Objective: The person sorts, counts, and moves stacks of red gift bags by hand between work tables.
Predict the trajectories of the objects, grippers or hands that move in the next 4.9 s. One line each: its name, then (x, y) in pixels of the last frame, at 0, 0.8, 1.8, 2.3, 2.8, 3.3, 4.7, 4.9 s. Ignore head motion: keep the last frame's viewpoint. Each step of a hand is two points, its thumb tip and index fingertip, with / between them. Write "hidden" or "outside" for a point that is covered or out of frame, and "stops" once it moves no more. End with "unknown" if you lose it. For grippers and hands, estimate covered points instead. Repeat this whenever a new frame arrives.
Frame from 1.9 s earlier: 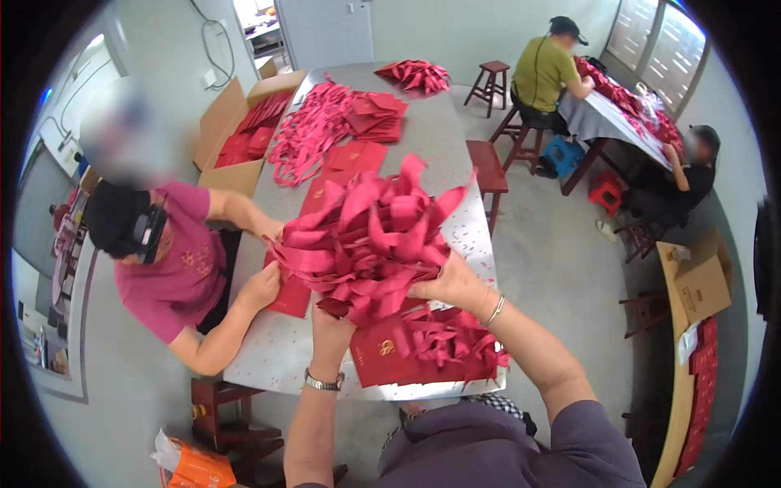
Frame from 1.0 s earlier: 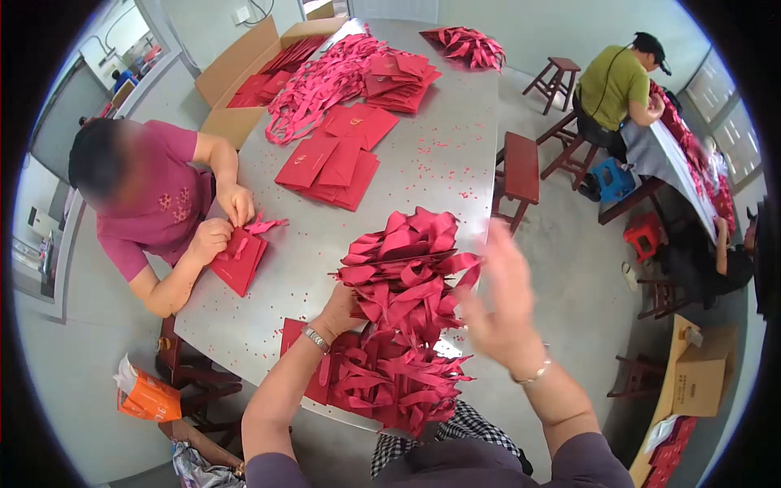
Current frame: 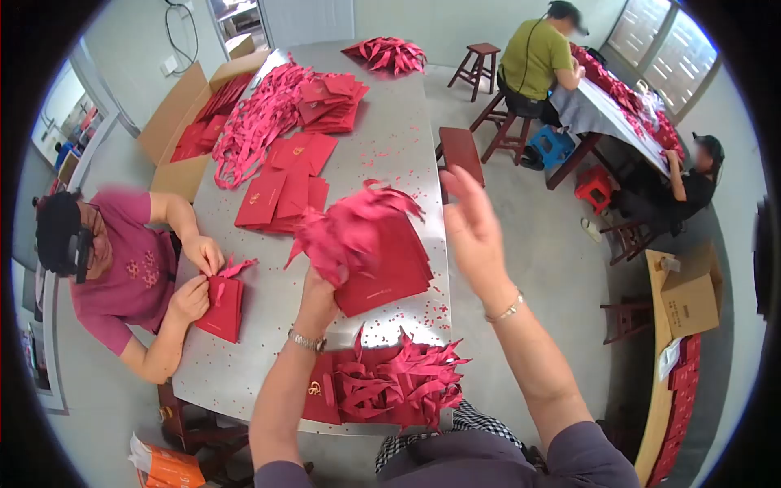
stack of red gift bags: (366, 250) (412, 356) (610, 350) (612, 342) (410, 441) outside outside outside
stack of red gift bags: (393, 383) (393, 383) (393, 383) (393, 383) (381, 381) (371, 379) (385, 374) (385, 374)
left hand: (347, 270)/(343, 248) (382, 356)/(406, 326) (569, 360)/(578, 335) (577, 355)/(581, 331) (399, 483)/(382, 458) outside outside outside
right hand: (436, 223)/(446, 183) (487, 425)/(489, 390) (631, 401)/(656, 384) (638, 380)/(639, 384) (541, 377)/(535, 373) (312, 371)/(316, 349) outside (480, 486)/(479, 457)

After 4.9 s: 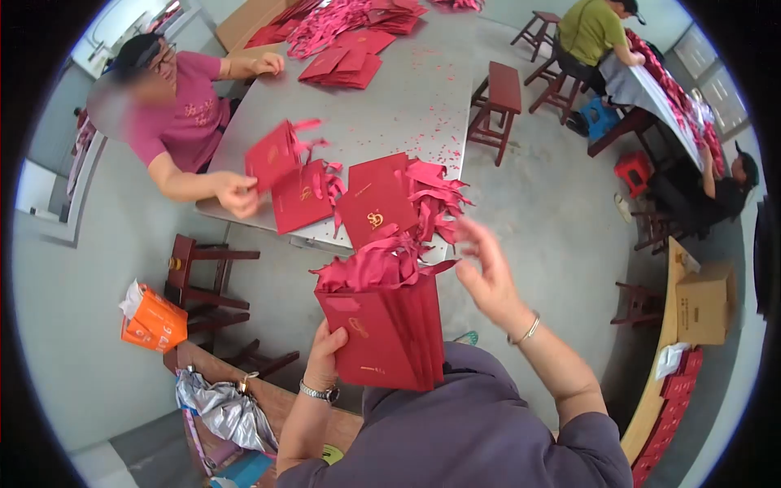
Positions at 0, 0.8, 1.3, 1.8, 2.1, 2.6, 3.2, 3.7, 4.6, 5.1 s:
stack of red gift bags: (383, 323) (548, 389) (612, 291) (629, 312) (639, 327) (658, 365) (648, 418) (650, 407) (651, 405) (642, 412)
left hand: (346, 331)/(353, 304) (548, 351)/(552, 346) (632, 285)/(629, 276) (655, 303)/(651, 299) (671, 327)/(670, 319) (686, 369)/(683, 362) (690, 368)/(688, 365) (677, 383)/(673, 376) stops
right hand: (455, 263)/(459, 221) (649, 336)/(630, 319) (664, 312)/(667, 311) (662, 322)/(664, 336) (670, 341)/(659, 351) (680, 380)/(669, 379) (661, 426)/(653, 428) (661, 417)/(656, 419) (663, 413)/(655, 420) (632, 433)/(627, 434)

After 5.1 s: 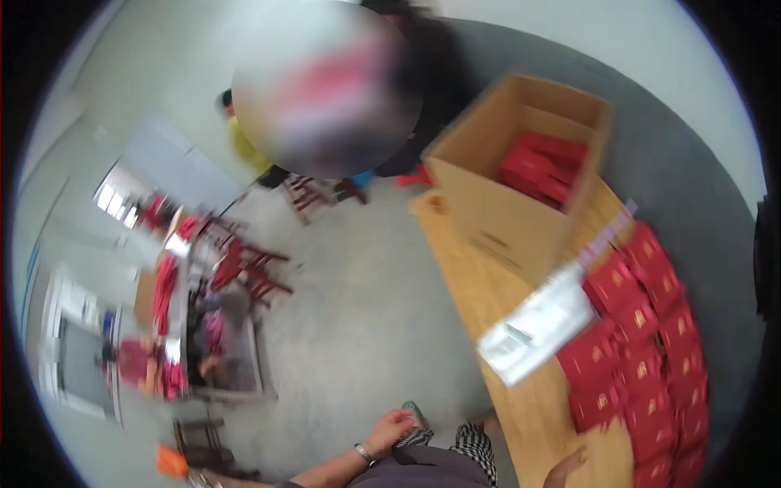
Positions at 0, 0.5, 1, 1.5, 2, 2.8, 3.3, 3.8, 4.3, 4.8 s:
stack of red gift bags: (172, 379) (172, 379) (172, 379) (172, 379) (172, 379) (173, 382) (172, 377) (171, 379) (166, 378) (155, 373)

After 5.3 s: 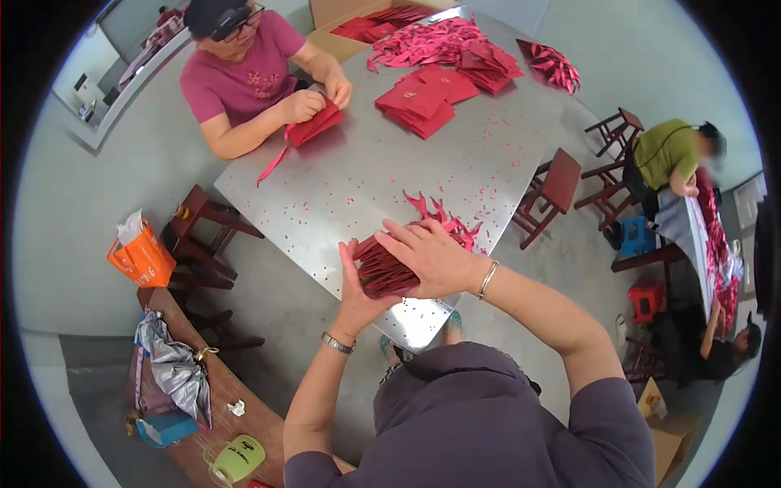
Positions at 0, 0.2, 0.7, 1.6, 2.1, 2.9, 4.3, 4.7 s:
stack of red gift bags: (403, 259) (410, 256) (412, 253) (419, 253) (413, 259) (361, 271) (351, 315) (364, 324)
left hand: (402, 300)/(343, 239) (394, 287)/(343, 232) (399, 291)/(343, 228) (407, 274)/(375, 236) (408, 275)/(384, 254) (346, 306)/(345, 285) (341, 335)/(355, 315) (336, 350)/(356, 324)
right hand: (408, 289)/(383, 234) (433, 246)/(429, 193) (451, 215)/(443, 194) (409, 275)/(399, 214) (435, 257)/(422, 235) (404, 259)/(394, 212) (394, 393)/(396, 394) (378, 413)/(373, 388)

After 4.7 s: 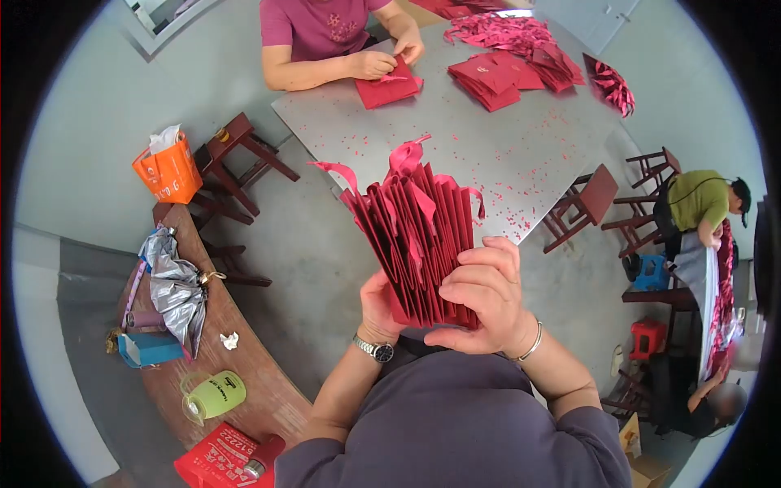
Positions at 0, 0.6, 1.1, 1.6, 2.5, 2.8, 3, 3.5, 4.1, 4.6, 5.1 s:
stack of red gift bags: (419, 248) (435, 232) (564, 257) (654, 285) (615, 128) (600, 120) (596, 116) (593, 117) (597, 121) stops
small stack of red gift bags: (603, 76) (603, 76) (603, 76) (603, 76) (603, 76) (603, 76) (594, 67) (600, 76) (600, 68) (598, 68) (602, 57)
left hand: (385, 268)/(411, 246) (415, 266)/(409, 237) (556, 257)/(549, 246) (624, 264)/(627, 272) (607, 119)/(603, 123) (599, 114)/(583, 117) (594, 108)/(578, 115) (589, 109)/(574, 116) (591, 113)/(578, 119) (593, 113)/(583, 117) (594, 109)/(585, 114)
right hand: (430, 334)/(443, 293) (460, 268)/(507, 204) (580, 254)/(589, 232) (685, 241)/(659, 236) (624, 70)/(623, 71) (609, 62)/(614, 68) (602, 65)/(607, 71) (609, 71)/(614, 76) (608, 63)/(612, 67) (606, 63)/(610, 67) (610, 52)/(607, 53)

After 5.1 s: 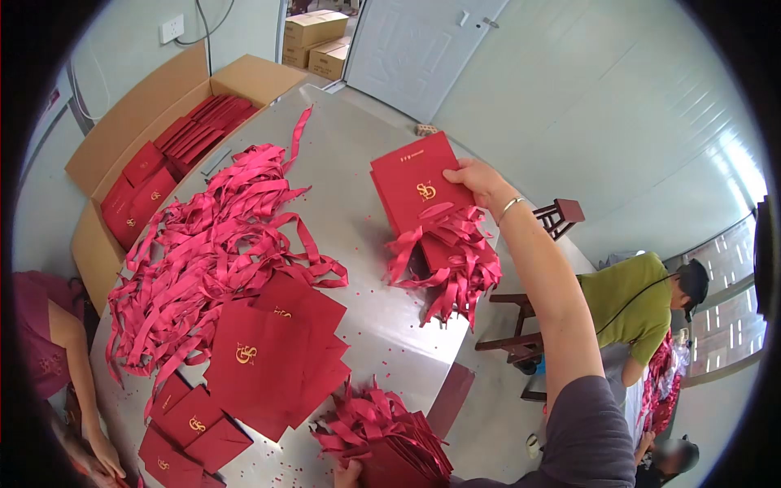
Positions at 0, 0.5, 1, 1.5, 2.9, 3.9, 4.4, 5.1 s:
stack of red gift bags: (384, 444) (420, 474) outside outside outside outside outside outside
small stack of red gift bags: (422, 189) (545, 369) outside outside outside hidden hidden hidden
left hand: (358, 461)/(351, 441) (396, 477)/(400, 459) outside outside outside outside outside outside
right hand: (442, 171)/(435, 170) (604, 383)/(601, 365) outside outside outside unknown

